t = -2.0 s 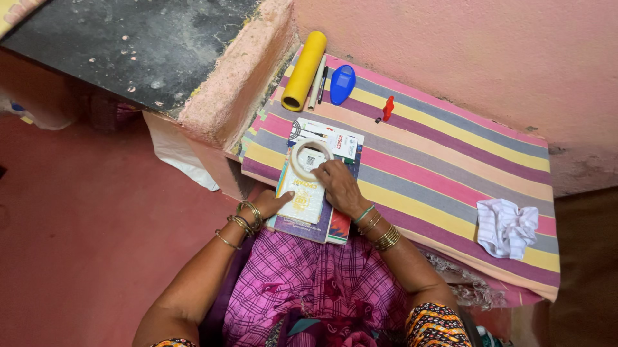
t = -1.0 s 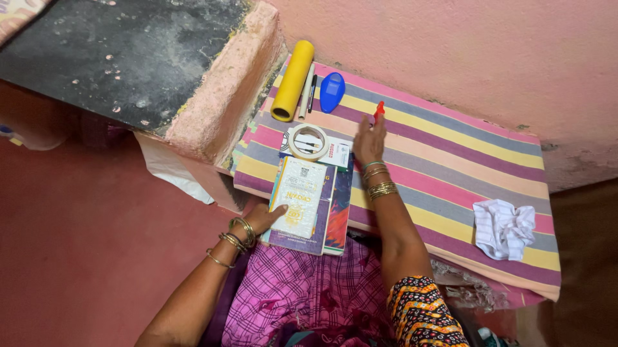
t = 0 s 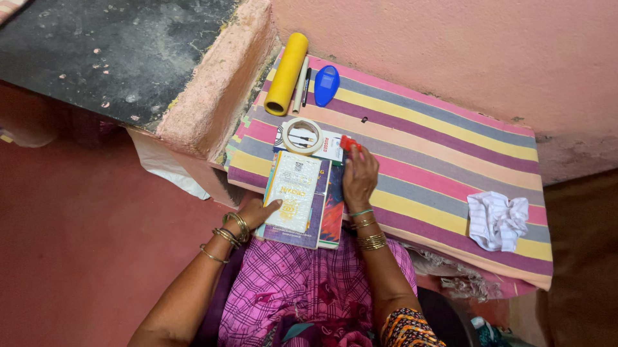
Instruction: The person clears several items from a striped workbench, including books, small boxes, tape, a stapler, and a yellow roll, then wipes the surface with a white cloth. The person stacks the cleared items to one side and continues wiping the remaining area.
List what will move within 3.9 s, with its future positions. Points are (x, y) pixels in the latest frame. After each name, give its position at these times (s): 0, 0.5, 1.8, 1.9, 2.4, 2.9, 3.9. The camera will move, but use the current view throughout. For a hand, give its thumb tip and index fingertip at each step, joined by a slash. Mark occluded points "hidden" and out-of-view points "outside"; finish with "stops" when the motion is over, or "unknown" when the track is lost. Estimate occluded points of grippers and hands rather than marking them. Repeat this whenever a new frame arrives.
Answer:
red plastic clip: (349, 145) (326, 146) stops
small black binder clip: (364, 120) (364, 120) (353, 130) (345, 141) (340, 146) (338, 148) (336, 150)
right hand: (349, 159)/(353, 145) (320, 172)/(324, 159) (347, 144)/(352, 130) (340, 157)/(344, 143) (340, 150)/(344, 143) (323, 111)/(318, 91) (333, 92)/(342, 90)

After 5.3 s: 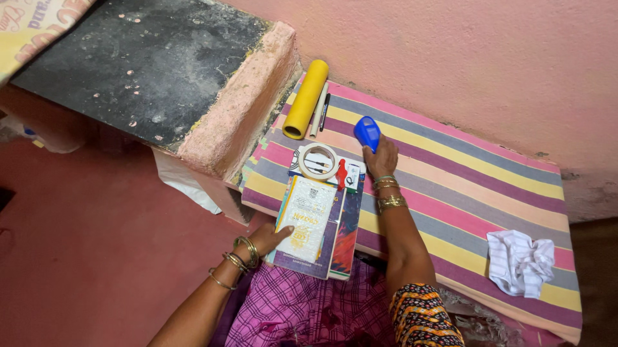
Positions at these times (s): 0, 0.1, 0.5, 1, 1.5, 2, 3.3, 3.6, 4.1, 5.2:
blue plastic stapler: (368, 134) (375, 134) (318, 190) stops
thin white tube: (319, 110) (319, 110) (319, 110) (319, 110) (318, 107) (333, 105) (349, 232) (344, 236) stops
right hand: (365, 149)/(381, 135) (370, 146)/(389, 133) (325, 213)/(334, 183) (324, 203)/(330, 182) (315, 136)/(310, 129) (332, 129)/(334, 127) (342, 271)/(351, 256) (340, 264)/(348, 249) (348, 250)/(353, 238) (373, 179)/(373, 170)

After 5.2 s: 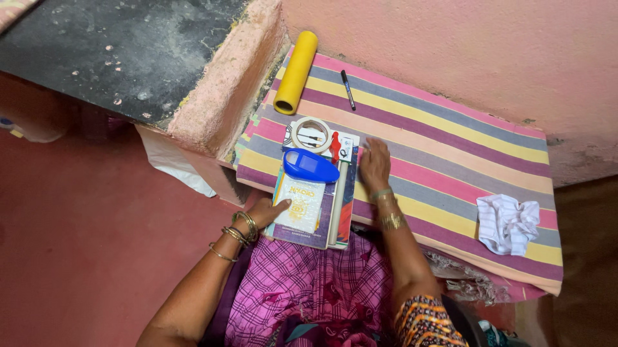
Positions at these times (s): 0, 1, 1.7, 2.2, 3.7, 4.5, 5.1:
black marker pen: (348, 90) (379, 123) (365, 193) (351, 197) (348, 191) stops
yellow roll: (295, 72) (295, 72) (295, 72) (295, 72) (295, 72) (297, 68) (322, 66)
right hand: (367, 148)/(367, 140) (378, 144)/(382, 147) (369, 213)/(367, 215) (350, 215)/(352, 212) (361, 158)/(362, 154) (288, 103)/(281, 80) (348, 96)/(348, 80)

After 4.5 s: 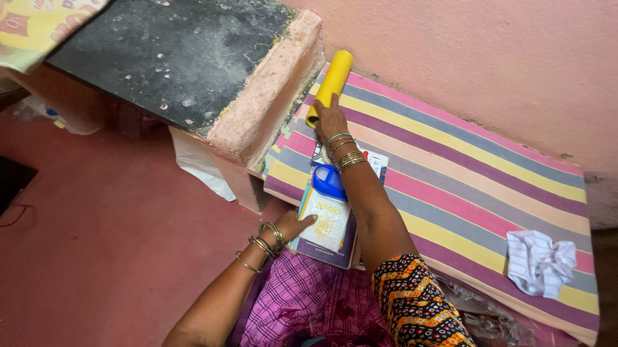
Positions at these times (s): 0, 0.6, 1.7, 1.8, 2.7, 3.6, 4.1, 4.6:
white tape roll: (340, 154) (340, 154) (340, 154) (340, 154) (332, 148) (323, 115) stops
red plastic clip: (363, 167) (363, 167) (363, 167) (363, 167) (356, 161) (343, 128) stops
small black binder clip: (371, 174) (371, 174) (371, 174) (371, 174) (365, 168) (351, 136) stops
blue plastic stapler: (329, 182) (329, 182) (329, 182) (329, 182) (331, 180) (318, 142) stops
thin white tube: (369, 227) (369, 227) (369, 227) (369, 227) (365, 208) (340, 179) (333, 194) (333, 194)
black marker pen: (377, 216) (377, 216) (377, 216) (377, 216) (372, 204) (354, 162) stops
yellow roll: (329, 88) (354, 88) (328, 221) (327, 220) (322, 209) (306, 161) (307, 156) (307, 155)
stack of books and boxes: (333, 206) (338, 204) (338, 217) (338, 215) (333, 206) (318, 164) stops
left hand: (315, 217)/(306, 227) (314, 216)/(306, 225) (307, 218)/(307, 218) (307, 216)/(311, 221) (305, 208)/(308, 219) (295, 155)/(279, 171) (296, 153)/(275, 171) (293, 157)/(274, 174)
right hand: (320, 122)/(315, 100) (381, 121)/(382, 105) (385, 241)/(387, 221) (389, 242)/(389, 222) (362, 257)/(358, 244) (337, 214)/(337, 202) (344, 209)/(347, 202) (352, 209)/(363, 193)

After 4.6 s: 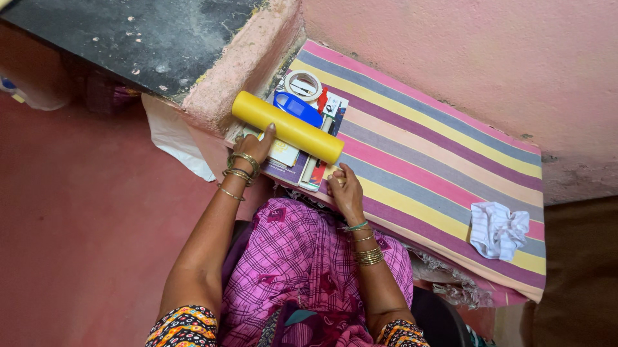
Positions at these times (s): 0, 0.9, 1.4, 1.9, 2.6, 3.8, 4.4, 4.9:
white cloth: (499, 230) (503, 223) (387, 134) (364, 195) (360, 197) (431, 122) (328, 59) (469, 135)
left hand: (274, 127)/(256, 147) (332, 248)/(327, 236) (320, 242)/(316, 230) (317, 244)/(315, 230) (318, 244)/(314, 227) (291, 235)/(293, 228) stops
right hand: (331, 177)/(342, 164) (483, 230)/(495, 225) (382, 157)/(377, 151) (387, 218)/(376, 215) (371, 227)/(366, 221) (410, 131)/(410, 126) (334, 80)/(327, 65) (455, 149)/(469, 140)

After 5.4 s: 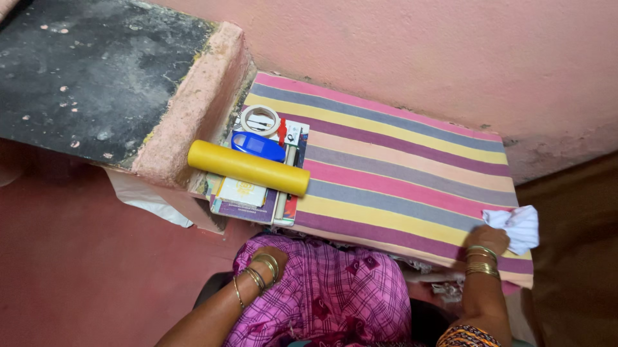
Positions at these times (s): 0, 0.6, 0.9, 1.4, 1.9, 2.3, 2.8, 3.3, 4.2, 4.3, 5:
white cloth: (515, 227) (365, 222) (395, 216) (401, 212) (458, 222) (400, 198) (352, 214) (507, 241) (414, 159) (410, 146) (316, 103)
right hand: (475, 233)/(484, 244) (377, 226)/(371, 229) (433, 216)/(438, 208) (380, 223)/(381, 209) (457, 222)/(467, 217) (378, 207)/(384, 191) (349, 236)/(344, 225) (479, 250)/(489, 239) (411, 179)/(409, 168) (404, 163)/(403, 153) (332, 123)/(328, 116)

